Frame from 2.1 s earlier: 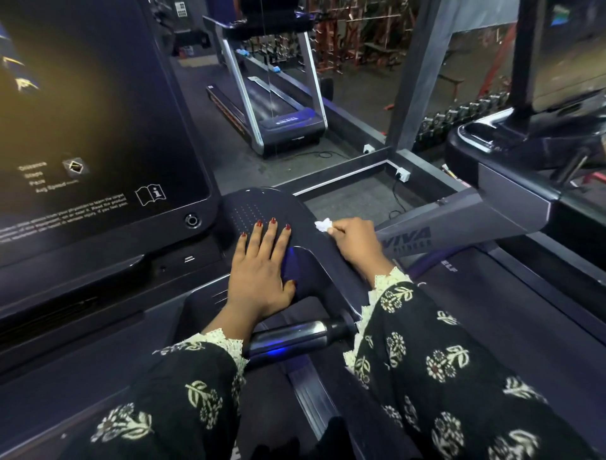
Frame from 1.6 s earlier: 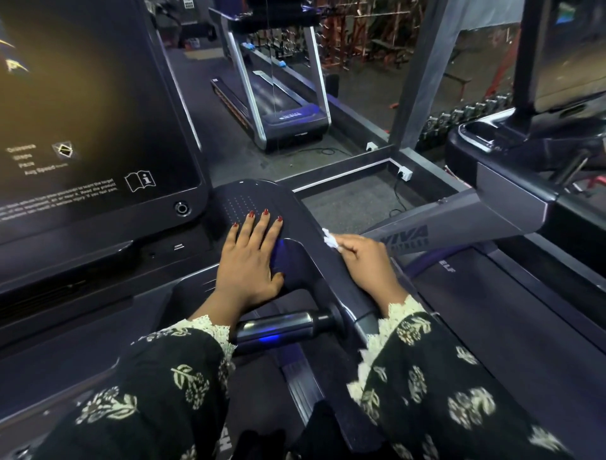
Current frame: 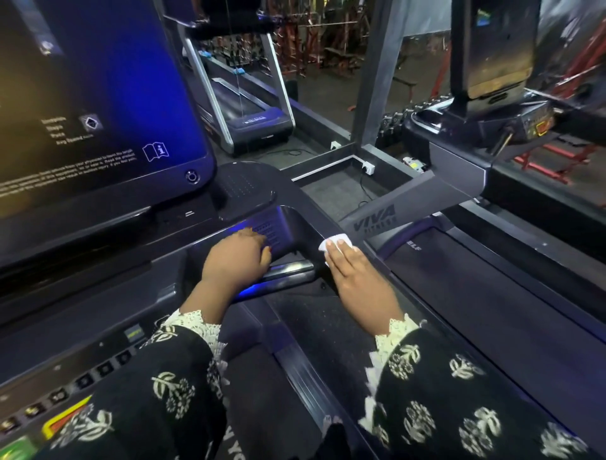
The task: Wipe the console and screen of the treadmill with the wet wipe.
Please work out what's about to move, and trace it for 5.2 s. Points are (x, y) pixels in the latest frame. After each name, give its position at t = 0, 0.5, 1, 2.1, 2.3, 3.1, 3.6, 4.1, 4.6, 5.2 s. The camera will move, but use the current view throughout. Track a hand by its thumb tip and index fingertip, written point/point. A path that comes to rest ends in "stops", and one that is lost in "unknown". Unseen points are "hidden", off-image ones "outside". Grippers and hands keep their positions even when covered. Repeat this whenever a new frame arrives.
white wet wipe: (335, 244) (338, 249) (340, 254) (280, 233) (279, 239) (275, 227) (249, 261) (260, 258) (249, 216) (229, 235)
left hand: (267, 246)/(263, 240) (267, 258)/(256, 270) (268, 258)/(256, 275) (260, 255)/(246, 262) (229, 247)/(220, 247) (188, 254)/(189, 258) (188, 254)/(189, 263) (189, 253)/(190, 261) (174, 251)/(175, 262) (159, 264)/(170, 257)
right hand: (345, 274)/(335, 250) (325, 312)/(313, 284) (348, 282)/(343, 270) (303, 241)/(288, 231) (291, 232)/(283, 225) (285, 223)/(281, 220) (260, 258)/(259, 258) (266, 254)/(271, 246) (256, 219)/(252, 223) (237, 237)/(240, 224)

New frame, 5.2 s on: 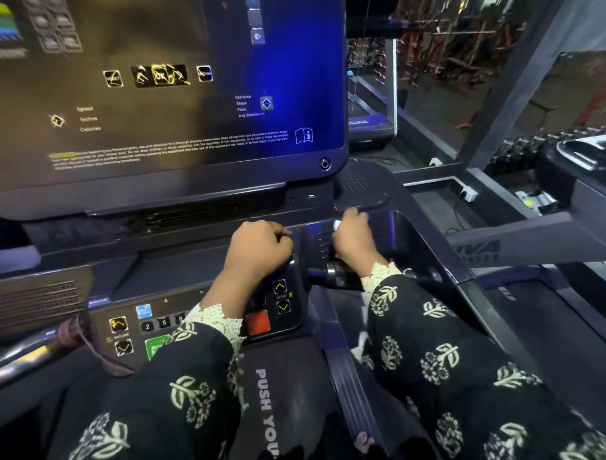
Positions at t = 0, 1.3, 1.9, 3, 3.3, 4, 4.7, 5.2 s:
white wet wipe: (337, 226) (297, 233) (267, 241) (291, 247) (300, 249) (314, 289) (313, 257) (343, 267)
left hand: (282, 234)/(289, 231) (273, 229)/(283, 231) (247, 221)/(262, 219) (265, 230)/(278, 229) (270, 231)/(283, 231) (276, 238)/(286, 241) (280, 239)/(291, 237) (297, 245)/(306, 238)
right hand: (344, 229)/(349, 219) (295, 233)/(297, 240) (276, 233)/(266, 234) (289, 222)/(283, 248) (308, 265)/(302, 262) (304, 295)/(310, 292) (318, 264)/(310, 257) (351, 285)/(350, 267)

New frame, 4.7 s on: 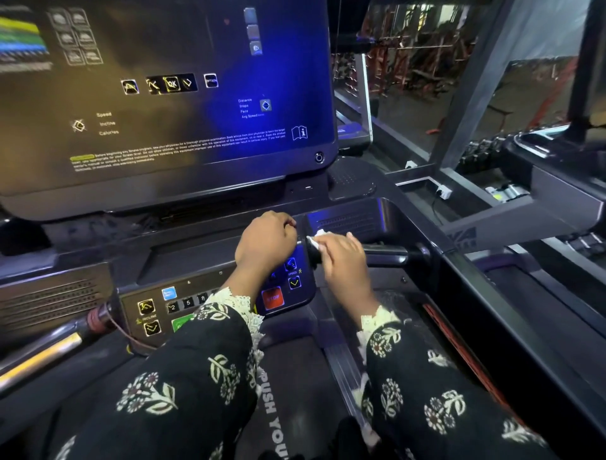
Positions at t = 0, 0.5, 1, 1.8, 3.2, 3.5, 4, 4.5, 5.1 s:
white wet wipe: (316, 238) (343, 246) (340, 246) (334, 247) hidden (355, 244) (390, 253) (375, 242) (397, 268)
left hand: (286, 224)/(294, 223) (301, 228)/(309, 222) (317, 250)/(313, 239) (319, 239)/(318, 242) (333, 245)/(327, 244) (332, 240)/(327, 243) (344, 236)/(328, 247) stops
right hand: (322, 243)/(313, 239) (351, 261)/(349, 245) (337, 239)/(340, 248) (336, 262)/(330, 250) (356, 236)/(357, 244) (363, 242)/(356, 244) (379, 267)/(400, 253) (385, 260)/(375, 245) (393, 262)/(391, 263)

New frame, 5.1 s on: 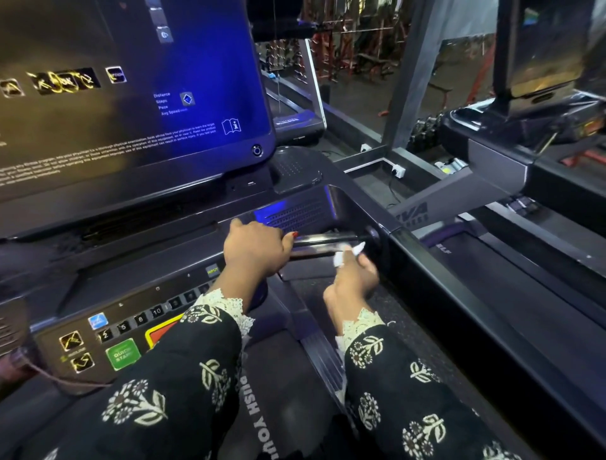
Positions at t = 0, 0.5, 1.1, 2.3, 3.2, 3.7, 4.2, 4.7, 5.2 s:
white wet wipe: (348, 253) (395, 238) (399, 248) (410, 229) (394, 211) (414, 232) (428, 245) (448, 263) (438, 283)
left hand: (291, 231)/(274, 244) (339, 249)/(323, 228) (371, 255)/(390, 212) (375, 261)/(394, 214) (381, 237)/(373, 201) (382, 236)/(376, 198) (382, 237)/(377, 198) (381, 239)/(376, 200) (408, 249)/(407, 213)
right hand: (344, 248)/(342, 249) (401, 270)/(402, 242) (398, 288)/(393, 256) (400, 265)/(414, 226) (385, 239)/(390, 203) (435, 237)/(410, 235) (445, 245)/(418, 247) (458, 264)/(434, 275) (453, 315)/(440, 289)

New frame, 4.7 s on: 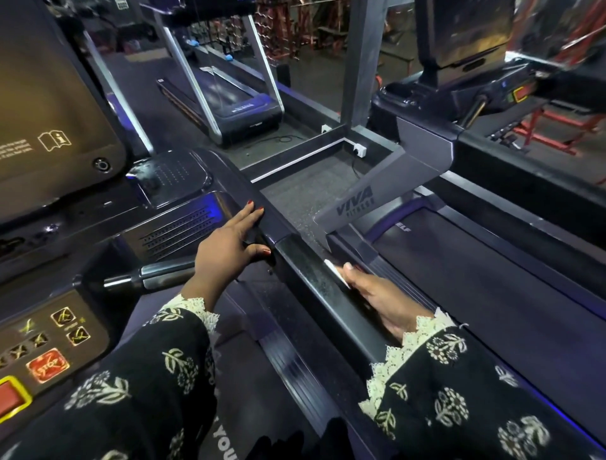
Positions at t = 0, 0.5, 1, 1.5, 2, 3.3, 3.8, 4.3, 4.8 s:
white wet wipe: (334, 271) (318, 298) (304, 307) (311, 318) (333, 343) (358, 322) (372, 306) (360, 306) (399, 353)
left hand: (270, 249)/(262, 205) (286, 262)/(285, 221) (284, 266)/(288, 226) (302, 281)/(313, 247) (314, 298)/(315, 254) (321, 298)/(315, 259) (358, 324)/(316, 284) (355, 320)/(315, 282) (351, 319)/(315, 280)
right hand: (341, 274)/(325, 285) (329, 335)/(323, 304) (316, 358)/(294, 329) (323, 362)/(299, 332) (349, 397)/(323, 362) (347, 387)/(358, 303) (381, 319)/(352, 318) (368, 303)/(340, 325) (376, 336)/(389, 364)

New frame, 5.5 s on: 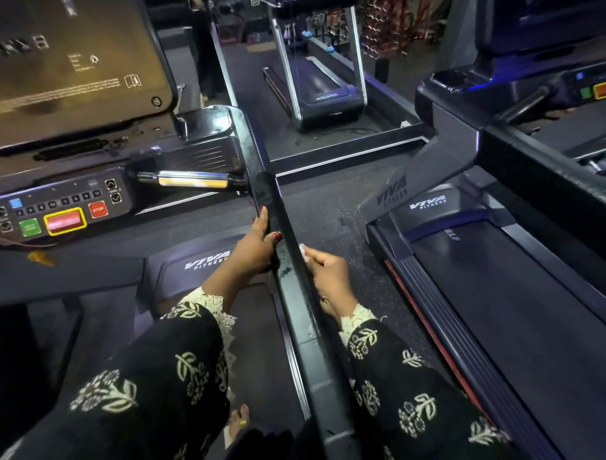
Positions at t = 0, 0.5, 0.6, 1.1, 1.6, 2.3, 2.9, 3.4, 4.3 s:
white wet wipe: (303, 251) (300, 251) (303, 264) (301, 273) (284, 278) (267, 280) (279, 292) (308, 290) hidden
left hand: (277, 235)/(266, 202) (279, 249)/(272, 219) (279, 250)/(271, 220) (276, 246)/(272, 217) (267, 240)/(280, 216) (239, 235)/(279, 213) (262, 248)/(286, 214) (281, 254)/(290, 219) (293, 255)/(288, 222)
right hand: (300, 260)/(297, 252) (306, 270)/(304, 253) (311, 285)/(307, 264) (315, 301)/(293, 274) (277, 336)/(284, 308) (262, 328)/(262, 292) (273, 352)/(276, 308) (287, 314)/(314, 309) (317, 277)/(297, 301)

